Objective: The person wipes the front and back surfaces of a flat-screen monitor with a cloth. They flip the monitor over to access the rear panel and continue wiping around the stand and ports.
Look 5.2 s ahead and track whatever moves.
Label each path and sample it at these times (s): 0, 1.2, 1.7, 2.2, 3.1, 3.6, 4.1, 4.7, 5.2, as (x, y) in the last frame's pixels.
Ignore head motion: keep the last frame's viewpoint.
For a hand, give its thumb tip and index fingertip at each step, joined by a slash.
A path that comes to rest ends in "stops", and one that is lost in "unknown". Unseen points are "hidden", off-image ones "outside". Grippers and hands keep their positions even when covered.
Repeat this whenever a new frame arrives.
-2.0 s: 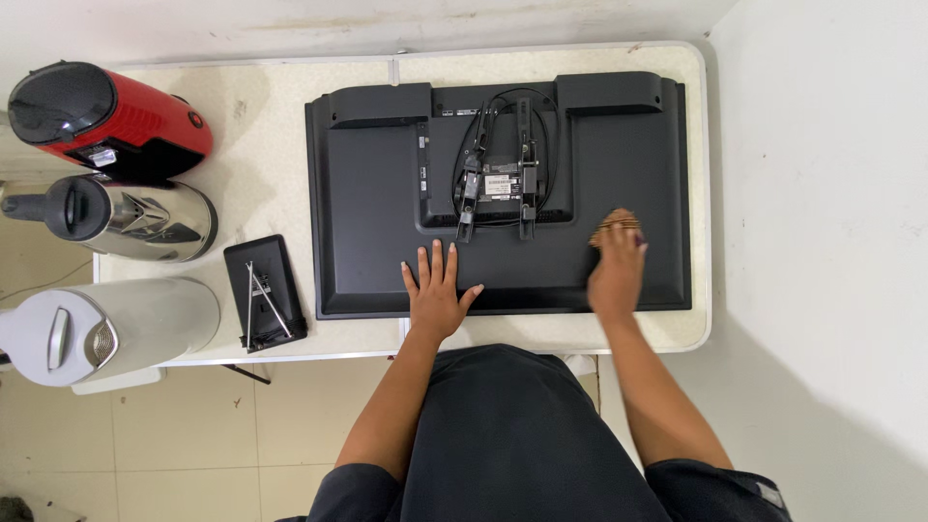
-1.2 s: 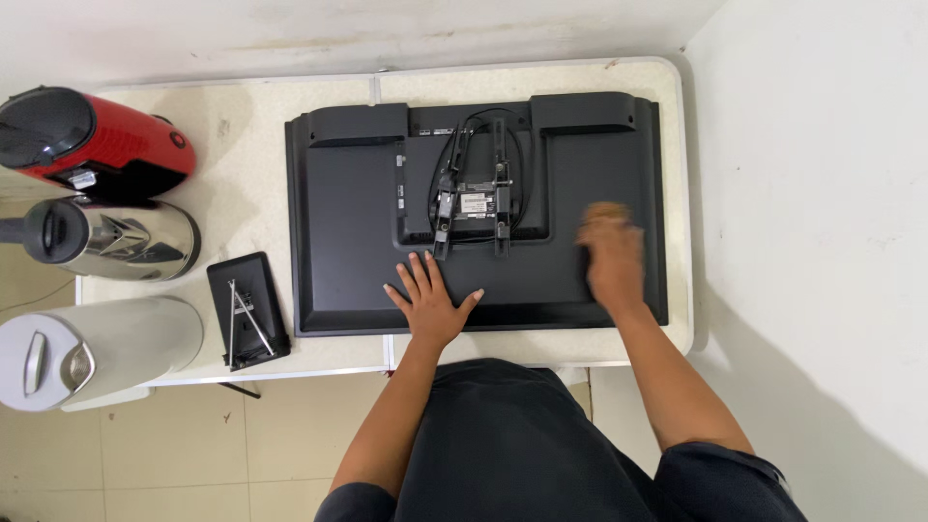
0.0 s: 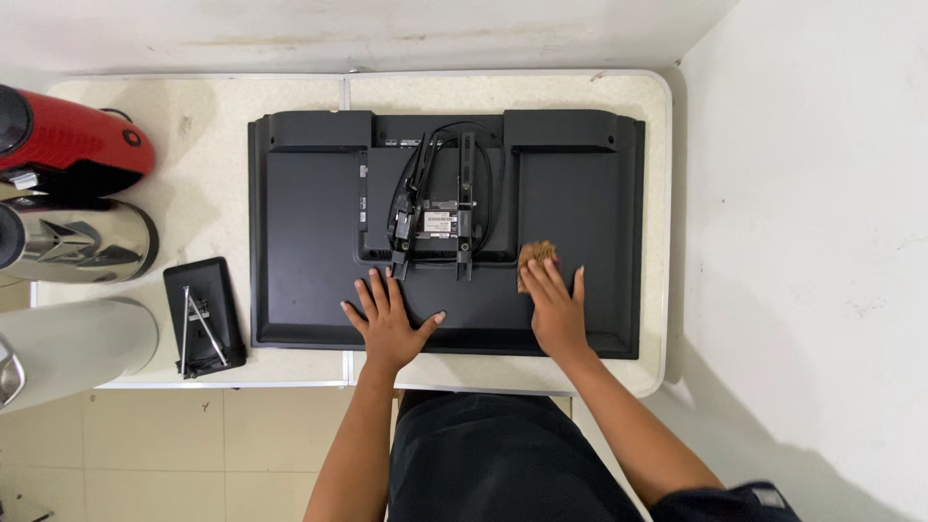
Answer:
brown striped cloth: (535, 262) (631, 156) (573, 283) (562, 187) (502, 233) (501, 206) (503, 195) (500, 206) (513, 265)
left hand: (442, 314)/(385, 273) (440, 313)/(385, 274) (440, 314)/(384, 275) (442, 315)/(386, 274) (383, 263)/(373, 255) (412, 212)/(389, 189) (386, 231)/(377, 223) (381, 252)/(376, 244) (382, 250)/(377, 245)
right hand: (539, 287)/(523, 260) (612, 180)/(625, 151) (545, 326)/(563, 284) (556, 210)/(550, 191) (500, 258)/(492, 241) (500, 235)/(493, 217) (503, 220)/(497, 203) (499, 232)/(493, 214) (512, 288)/(507, 271)

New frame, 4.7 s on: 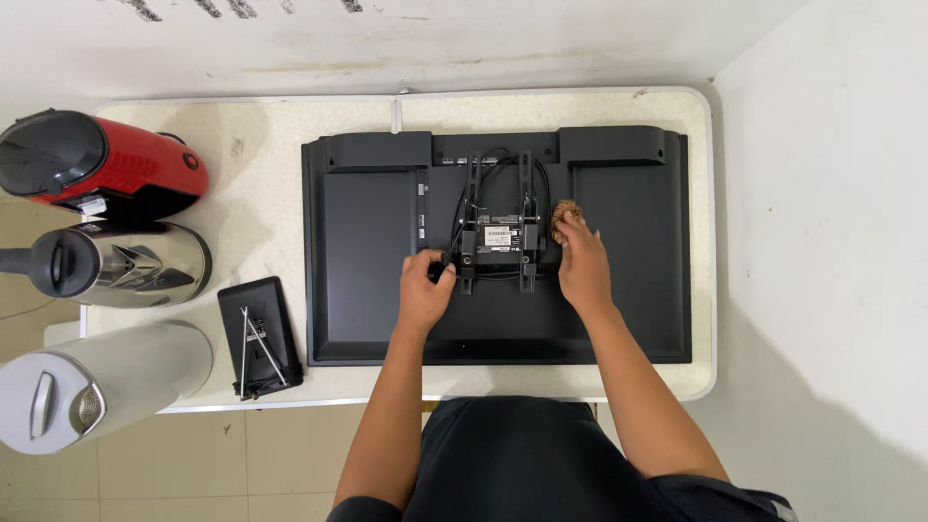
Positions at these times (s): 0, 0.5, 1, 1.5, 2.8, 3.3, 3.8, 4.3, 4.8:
brown striped cloth: (566, 219) (579, 276) (580, 264) (626, 270) (507, 293) (554, 291) (621, 305) (545, 294) (587, 276)
left hand: (450, 267)/(444, 260) (454, 266)/(446, 260) (464, 262)/(451, 259) (473, 261)/(459, 267) (450, 318)/(411, 286) (449, 320)/(414, 288) (446, 325)/(423, 291) (444, 332)/(428, 296) (445, 336)/(433, 301)
right hand: (566, 244)/(559, 227) (579, 298)/(572, 282) (577, 287)/(572, 270) (625, 292)/(618, 276) (509, 327)/(506, 295) (518, 330)/(541, 294) (583, 335)/(601, 304) (539, 329)/(539, 301) (591, 311)/(581, 288)

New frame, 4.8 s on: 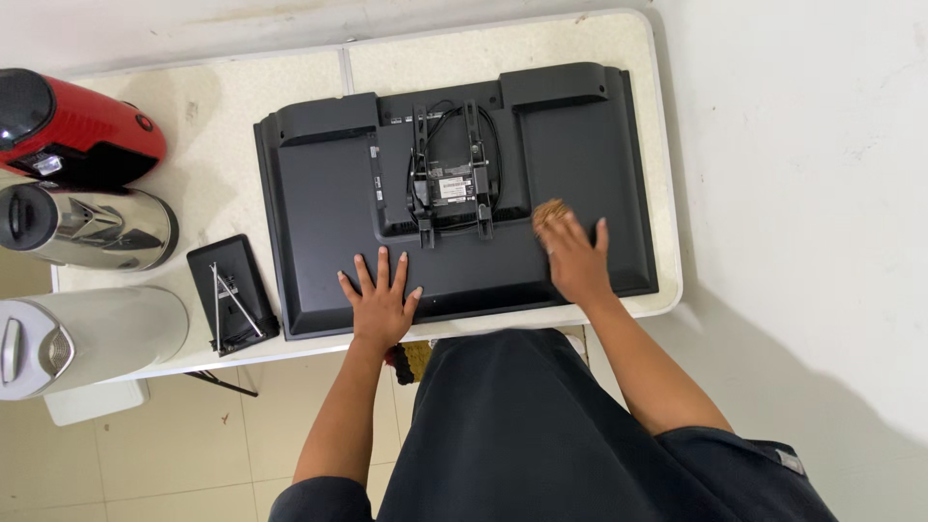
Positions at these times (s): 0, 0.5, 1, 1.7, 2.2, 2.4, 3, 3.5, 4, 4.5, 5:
brown striped cloth: (550, 216) (551, 208) (519, 145) (522, 113) (542, 140) (538, 118) (624, 86) (635, 102) (642, 259) (600, 195) (600, 212)
left hand: (417, 289)/(402, 256) (433, 275)/(389, 247) (475, 261)/(396, 239) stops
right hand: (556, 250)/(545, 229) (559, 235)/(548, 217) (520, 175)/(513, 155) (529, 146)/(518, 118) (543, 175)/(533, 148) (546, 145)/(533, 122) (622, 109)/(620, 88) (616, 122)/(634, 102) (598, 284)/(638, 257) (557, 233)/(593, 199) (563, 247)/(590, 213)

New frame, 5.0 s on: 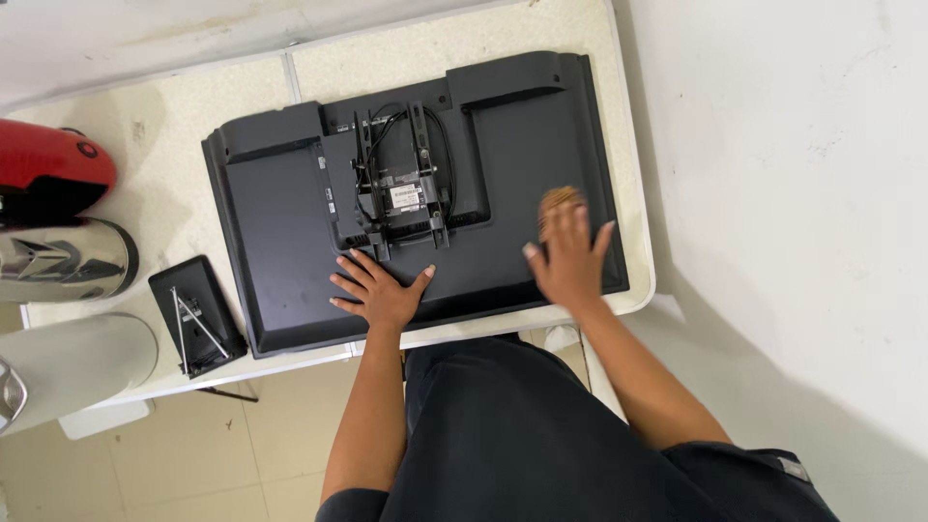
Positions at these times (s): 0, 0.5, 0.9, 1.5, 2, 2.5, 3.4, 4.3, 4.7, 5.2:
brown striped cloth: (561, 209) (572, 215) (451, 264) (450, 253) (574, 205) (483, 138) (455, 104) (528, 51) (588, 66) (598, 116)
right hand: (526, 249)/(551, 211) (536, 248)/(558, 213) (450, 320)/(446, 276) (443, 308)/(447, 261) (560, 242)/(556, 211) (486, 172)/(484, 132) (471, 142)/(452, 107) (542, 86)/(530, 51) (592, 95)/(589, 67) (597, 141)/(601, 117)

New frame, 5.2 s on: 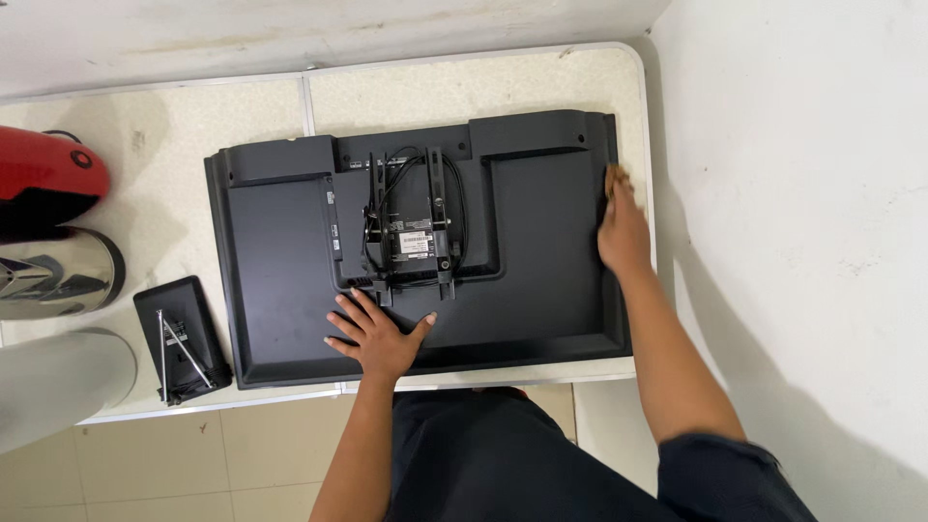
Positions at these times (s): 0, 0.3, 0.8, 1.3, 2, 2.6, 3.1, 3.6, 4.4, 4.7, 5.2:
brown striped cloth: (616, 180) (622, 300) (595, 169) (503, 232) (477, 208) (490, 271) (448, 305) (531, 268) (506, 320) (433, 294) (489, 314)
left hand: (434, 317)/(353, 294) (432, 316)/(352, 294) (434, 319)/(353, 295) (434, 317)/(354, 295) (433, 316)/(353, 294) (432, 318)/(351, 295) (415, 310)/(351, 293) (409, 308)/(353, 294) (405, 308)/(352, 292) (390, 323)/(353, 296) (386, 328)/(355, 300)
right hand: (613, 205)/(619, 180) (594, 318)/(626, 291) (558, 209)/(593, 173) (504, 273)/(503, 233) (484, 242)/(471, 214) (494, 302)/(490, 275) (446, 343)/(448, 308) (514, 301)/(523, 270) (492, 374)/(499, 331) (423, 347)/(432, 296) (473, 363)/(480, 320)

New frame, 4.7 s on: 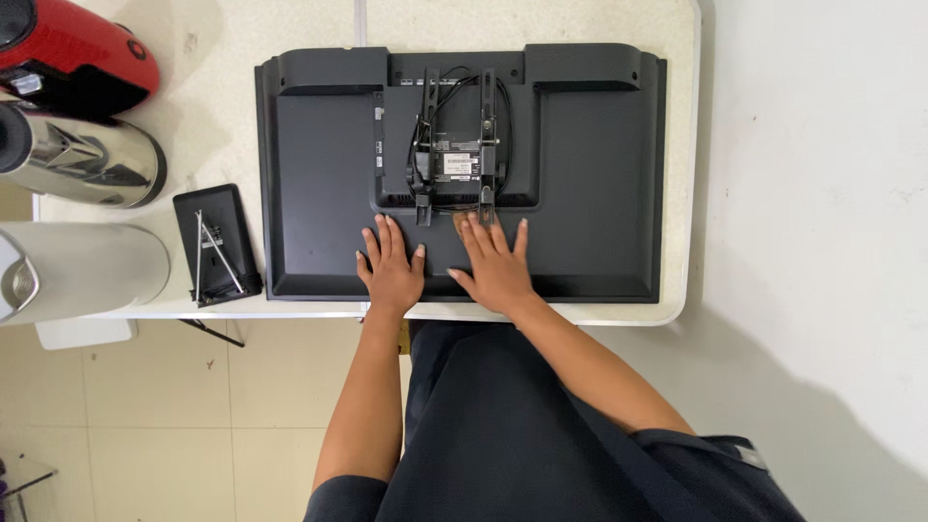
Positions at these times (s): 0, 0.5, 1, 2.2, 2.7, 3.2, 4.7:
brown striped cloth: (470, 223) (525, 249) (452, 289) (495, 270) (549, 285) (644, 245) (662, 59)
left hand: (423, 250)/(389, 218) (419, 253)/(391, 222) (417, 255)/(390, 222) (417, 257)/(389, 225) (432, 269)/(407, 240) (491, 276)/(479, 242) (537, 251)/(529, 214)
right hand: (454, 275)/(468, 226) (502, 296)/(514, 254) (472, 329)/(453, 300) (498, 310)/(492, 281) (549, 325)/(547, 294) (611, 266)/(646, 243) (643, 73)/(658, 59)

